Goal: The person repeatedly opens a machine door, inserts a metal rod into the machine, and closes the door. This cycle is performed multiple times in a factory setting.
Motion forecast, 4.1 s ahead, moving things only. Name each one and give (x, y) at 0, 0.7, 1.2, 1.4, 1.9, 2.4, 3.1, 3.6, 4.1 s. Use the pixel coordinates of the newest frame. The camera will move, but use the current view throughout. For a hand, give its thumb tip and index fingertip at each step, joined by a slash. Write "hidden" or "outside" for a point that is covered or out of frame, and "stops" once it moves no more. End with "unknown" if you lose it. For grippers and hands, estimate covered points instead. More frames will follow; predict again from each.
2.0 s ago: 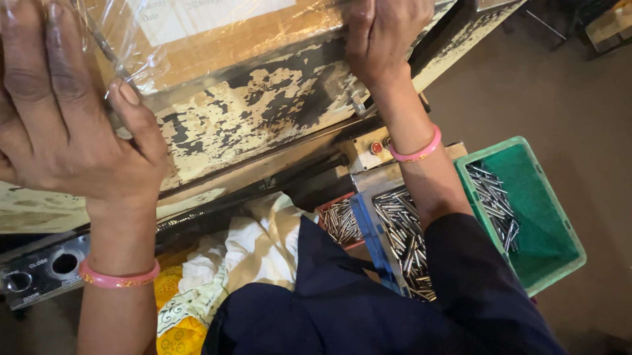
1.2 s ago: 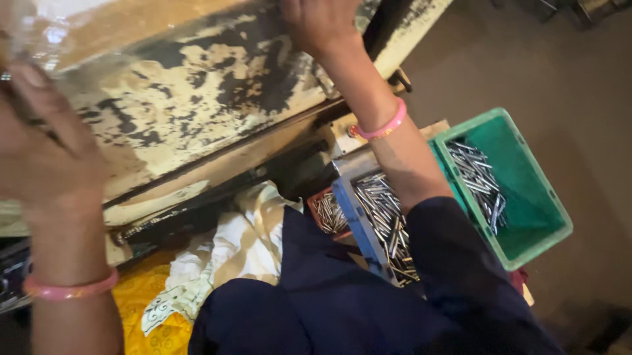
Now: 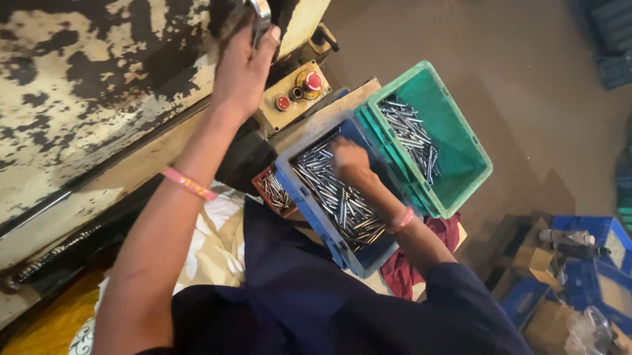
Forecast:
sliding machine door with peeling paint: (109, 84) (9, 93) outside outside outside outside outside outside outside
small metal rod: hidden (327, 127) (225, 109) (121, 82) outside outside outside hidden hidden
left hand: (275, 34)/(270, 37) (165, 82)/(167, 98) outside outside outside outside outside (1, 255)/outside outside
right hand: (332, 163)/(334, 152) (329, 131)/(321, 130) (220, 115)/(212, 112) (124, 76)/(116, 76) outside outside outside unknown

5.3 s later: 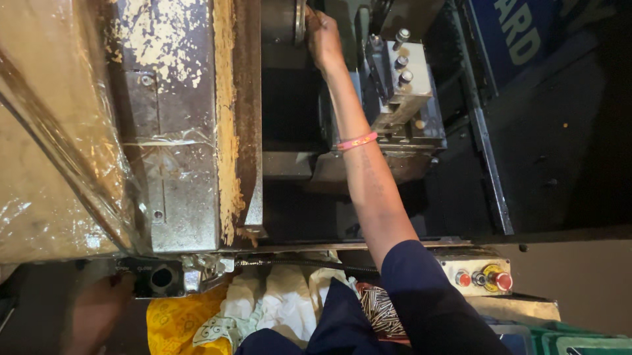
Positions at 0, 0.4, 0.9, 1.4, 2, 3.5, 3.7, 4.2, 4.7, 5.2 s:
sliding machine door with peeling paint: (114, 148) (114, 148) (88, 148) (201, 223) (327, 206) (368, 190) stops
small metal rod: hidden hidden (318, 76) (429, 240) hidden hidden hidden hidden hidden hidden
left hand: (130, 286)/(127, 287) (135, 273)/(119, 278) (213, 275)/(197, 252) (188, 259)/(179, 268) (411, 294)/(389, 253) (325, 235)/(299, 168) (327, 238)/(303, 170) (332, 247)/(308, 173) (333, 226)/(310, 165) (337, 224)/(314, 162)
right hand: outside/(293, 9) outside/(304, 13) (297, 61)/(309, 75) (421, 248)/(426, 241) (455, 276)/(463, 274) (508, 221)/(566, 167) (516, 220)/(566, 168) (532, 231)/(571, 170) (539, 235)/(576, 171) (540, 232)/(575, 170)

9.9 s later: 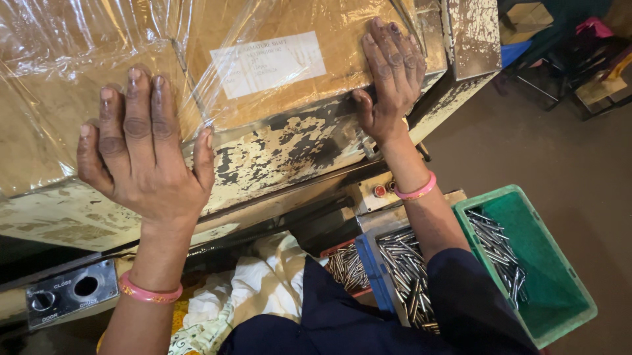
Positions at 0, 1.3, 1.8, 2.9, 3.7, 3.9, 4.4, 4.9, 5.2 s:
sliding machine door with peeling paint: (243, 118) (243, 118) (305, 161) (106, 150) outside outside outside outside outside
small metal rod: hidden hidden hidden hidden outside outside (185, 25) hidden hidden
small metal rod: hidden hidden hidden (351, 179) (194, 14) (181, 4) outside outside hidden
left hand: (203, 123)/(158, 81) (318, 190)/(306, 154) (405, 154)/(392, 140) (214, 184)/(216, 203) (168, 230)/(174, 240) (171, 236)/(172, 242) (168, 248)/(170, 253) (168, 250)/(170, 252) (163, 253)/(152, 244)
right hand: (360, 86)/(368, 34) (381, 151)/(390, 144) (408, 264)/(411, 257) (367, 172)/(356, 171) outside outside outside outside outside

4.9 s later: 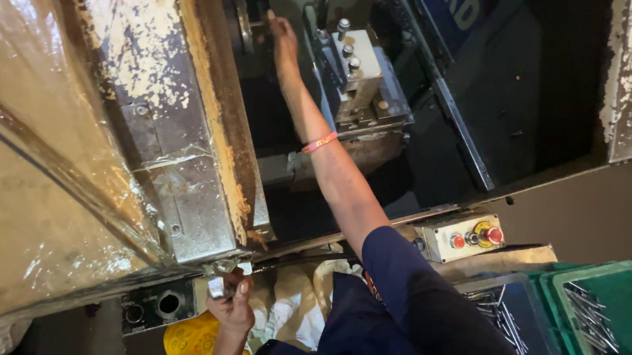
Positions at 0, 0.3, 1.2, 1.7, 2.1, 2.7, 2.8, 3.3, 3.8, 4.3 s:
sliding machine door with peeling paint: (114, 168) (97, 188) (115, 170) (115, 170) (115, 170) (176, 218) (200, 228) (267, 228) (360, 200) (357, 187)
small metal rod: hidden hidden hidden hidden hidden (315, 126) (352, 155) (438, 193) (528, 233) (621, 274)
black rotary selector knob: (133, 314) (133, 314) (146, 323) (136, 314) (134, 305) (145, 331) stops
left hand: (243, 281)/(244, 282) (241, 289)/(232, 277) (147, 306)/(153, 316) (136, 306)/(145, 323) (146, 304)/(130, 309) (240, 289)/(180, 279) (235, 283)/(168, 286) (306, 276)/(249, 257) (457, 266)/(420, 221) (508, 254)/(499, 203)
right hand: outside/(247, 1) (263, 4)/(264, 6) (267, 7)/(256, 2) unknown

